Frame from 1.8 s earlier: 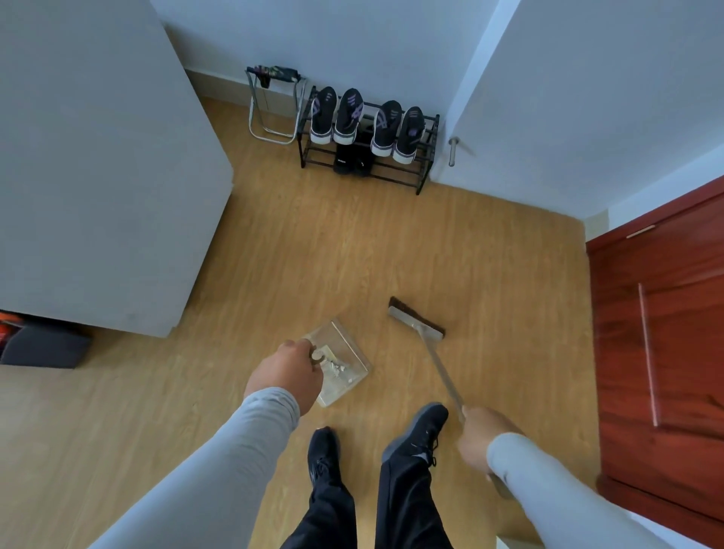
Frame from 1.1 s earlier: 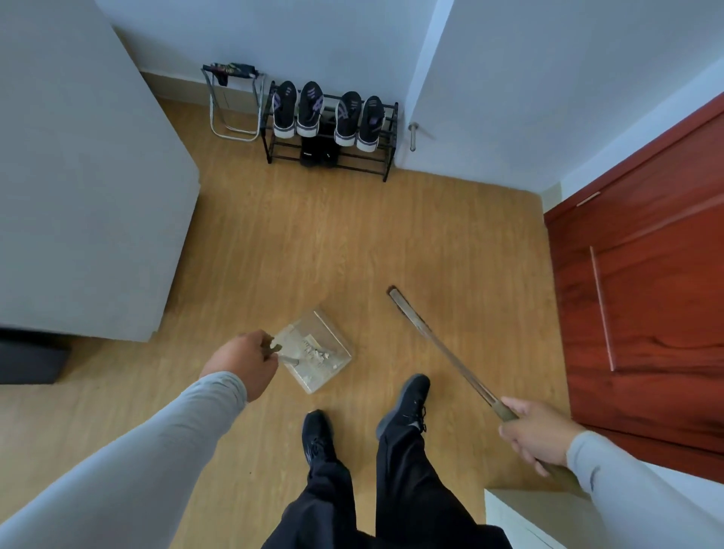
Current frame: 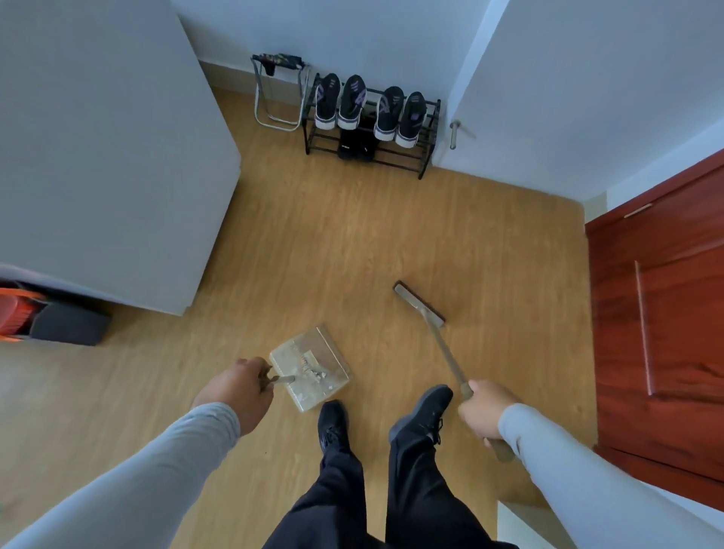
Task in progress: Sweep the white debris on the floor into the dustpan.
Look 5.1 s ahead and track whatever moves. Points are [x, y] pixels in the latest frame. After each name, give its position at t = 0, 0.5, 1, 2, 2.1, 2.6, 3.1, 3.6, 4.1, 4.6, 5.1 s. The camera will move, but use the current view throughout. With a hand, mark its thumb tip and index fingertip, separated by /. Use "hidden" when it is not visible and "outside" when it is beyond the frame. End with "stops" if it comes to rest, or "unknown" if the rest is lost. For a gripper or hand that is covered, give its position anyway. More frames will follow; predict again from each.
clear long-handled dustpan: [309, 369] [289, 373] [261, 372] [237, 478] [235, 502] outside outside outside outside outside outside
long-handled broom: [443, 349] [373, 377] [353, 317] [447, 423] [463, 444] outside outside outside outside outside outside
left hand: [269, 379]/[268, 370] [254, 379]/[255, 371] [210, 395]/[205, 386] [137, 528]/[132, 508] outside/[121, 530] outside outside outside outside outside outside
right hand: [473, 408]/[468, 385] [457, 442]/[445, 408] [385, 377]/[381, 371] [501, 495]/[495, 451] [508, 509]/[506, 472] outside outside outside outside outside outside

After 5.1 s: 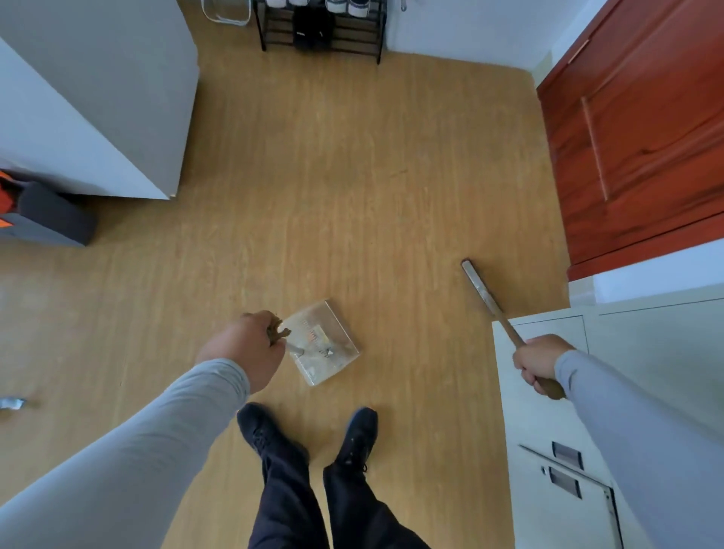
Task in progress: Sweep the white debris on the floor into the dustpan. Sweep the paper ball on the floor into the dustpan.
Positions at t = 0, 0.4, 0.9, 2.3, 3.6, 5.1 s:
clear long-handled dustpan: [318, 343] [319, 344] [306, 352] outside outside outside
long-handled broom: [503, 320] [428, 380] [437, 343] [192, 425] [70, 287] outside
left hand: [277, 332]/[275, 323] [284, 326]/[281, 320] [280, 327]/[277, 327] outside outside outside
right hand: [530, 370]/[522, 371] [462, 462]/[455, 417] [482, 415]/[467, 379] [254, 471]/[264, 426] [122, 255]/[127, 244] outside/[4, 277]

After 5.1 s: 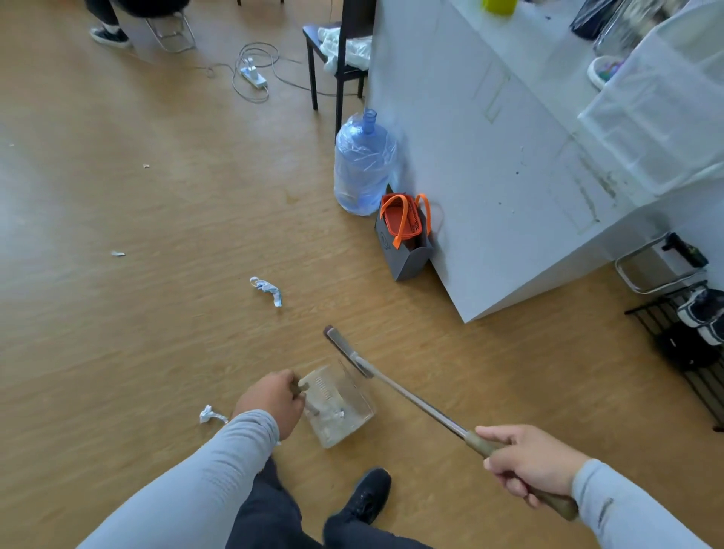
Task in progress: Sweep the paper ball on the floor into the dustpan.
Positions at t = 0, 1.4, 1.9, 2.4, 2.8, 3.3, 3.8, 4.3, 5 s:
clear long-handled dustpan: [335, 405] [137, 274] [136, 293] [38, 409] outside outside outside outside outside
long-handled broom: [424, 405] [204, 261] [201, 291] [210, 380] [172, 479] [80, 524] [60, 540] outside [13, 293]
left hand: [301, 390]/[297, 383] [112, 265]/[111, 266] [105, 277]/[104, 275] outside outside outside outside outside outside
right hand: [488, 473]/[473, 434] [244, 268]/[252, 263] [239, 302]/[251, 291] [250, 435]/[250, 432] [204, 519]/[219, 492] outside outside outside [43, 335]/[36, 336]

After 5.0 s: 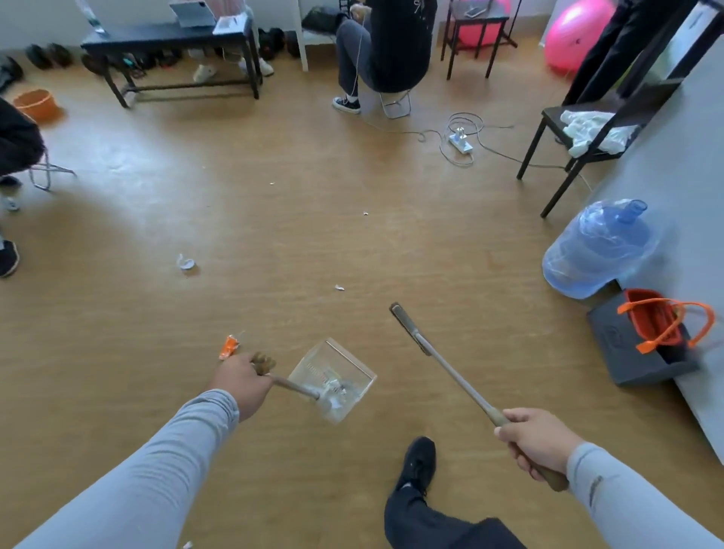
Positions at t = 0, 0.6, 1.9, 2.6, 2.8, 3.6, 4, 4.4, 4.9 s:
clear long-handled dustpan: [331, 381] [313, 274] [271, 217] [330, 137] [342, 140] [341, 136] [341, 133] [345, 138] [331, 131]
long-handled broom: [460, 380] [402, 263] [321, 200] [384, 114] [382, 126] [379, 135] [398, 124] [396, 133] [373, 115]
small white paper scrap: [365, 213] [365, 213] [365, 213] [365, 213] [365, 213] [347, 133] [347, 130] [351, 136] [336, 127]
left hand: [269, 375]/[270, 367] [272, 267]/[270, 266] [252, 215]/[251, 217] [314, 135]/[310, 137] [324, 137]/[320, 139] [322, 131]/[319, 134] [323, 131]/[322, 132] [323, 134]/[319, 137] [314, 129]/[312, 134]
right hand: [504, 437]/[493, 434] [424, 287]/[421, 288] [355, 198]/[358, 201] [398, 125]/[394, 128] [394, 135]/[391, 141] [402, 136]/[399, 143] [419, 124]/[419, 128] [400, 141]/[402, 150] [395, 106]/[399, 116]

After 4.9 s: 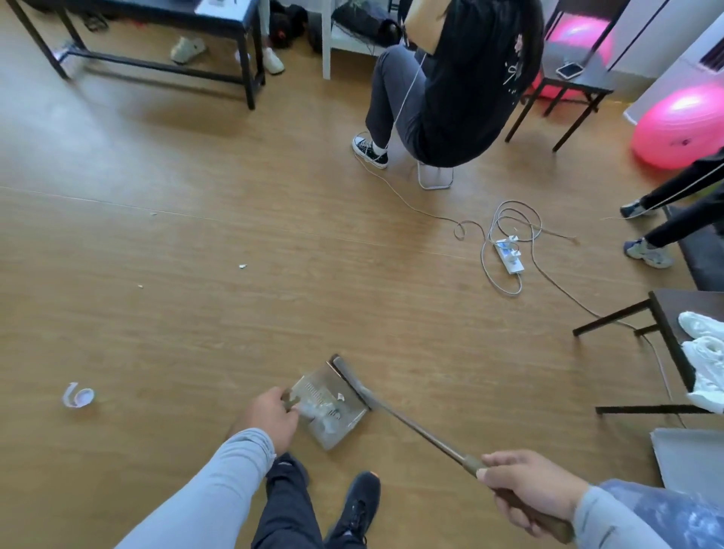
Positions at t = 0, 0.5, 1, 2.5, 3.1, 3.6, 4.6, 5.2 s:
clear long-handled dustpan: [328, 405] [240, 341] [155, 275] [175, 208] [128, 207] [23, 227] [7, 235] [11, 239]
long-handled broom: [421, 432] [349, 306] [270, 226] [229, 168] [184, 143] [71, 156] [70, 199] [53, 192]
small white paper scrap: [339, 396] [299, 346] [244, 309] hidden hidden hidden hidden hidden
left hand: [294, 406]/[289, 399] [188, 344]/[187, 342] [114, 285]/[112, 286] [155, 211]/[147, 218] [98, 216]/[89, 223] outside outside outside
right hand: [479, 479]/[477, 465] [386, 359]/[386, 363] [314, 261]/[307, 260] [269, 164]/[260, 174] [234, 125]/[235, 136] [121, 146]/[116, 156] [116, 180]/[115, 196] [103, 160]/[102, 174]

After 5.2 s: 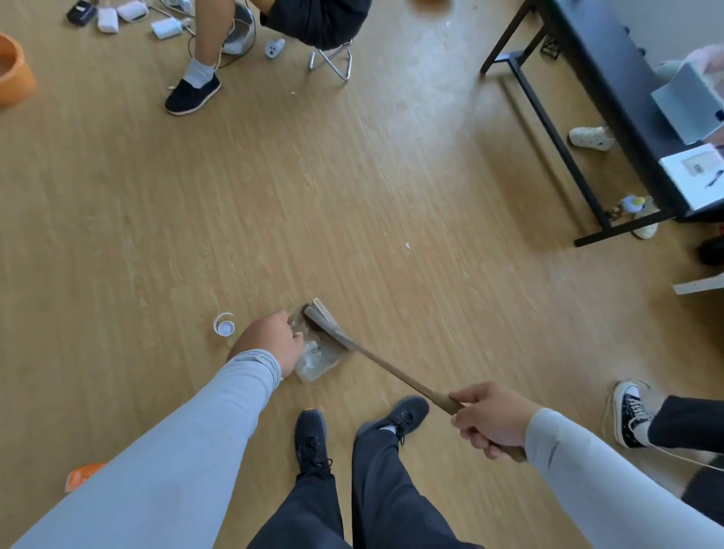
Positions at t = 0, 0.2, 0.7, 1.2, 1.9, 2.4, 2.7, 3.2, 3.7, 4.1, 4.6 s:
clear long-handled dustpan: [318, 345] [323, 346] [426, 260] [466, 214] [458, 208] [491, 184] [502, 157] [510, 101] [502, 74] [492, 72] [479, 85]
long-handled broom: [390, 369] [435, 352] [552, 255] [526, 229] [528, 231] [626, 262] [634, 256] [623, 128] [588, 62] [517, 69] [538, 106]
left hand: [294, 330]/[286, 321] [294, 333]/[290, 333] [394, 247]/[388, 246] [446, 211]/[441, 208] [439, 201]/[429, 201] [462, 159]/[453, 162] [475, 143]/[472, 145] [484, 96]/[477, 99] [482, 75]/[477, 76] [478, 74]/[468, 78] [462, 86]/[454, 90]
right hand: [466, 429]/[445, 417] [519, 429]/[500, 408] [585, 309]/[571, 297] [578, 274]/[550, 271] [599, 275]/[571, 267] [643, 314]/[629, 307] [634, 292]/[637, 287] [610, 140]/[611, 134] [554, 77]/[551, 75] [544, 99]/[531, 98] [604, 119]/[574, 127]

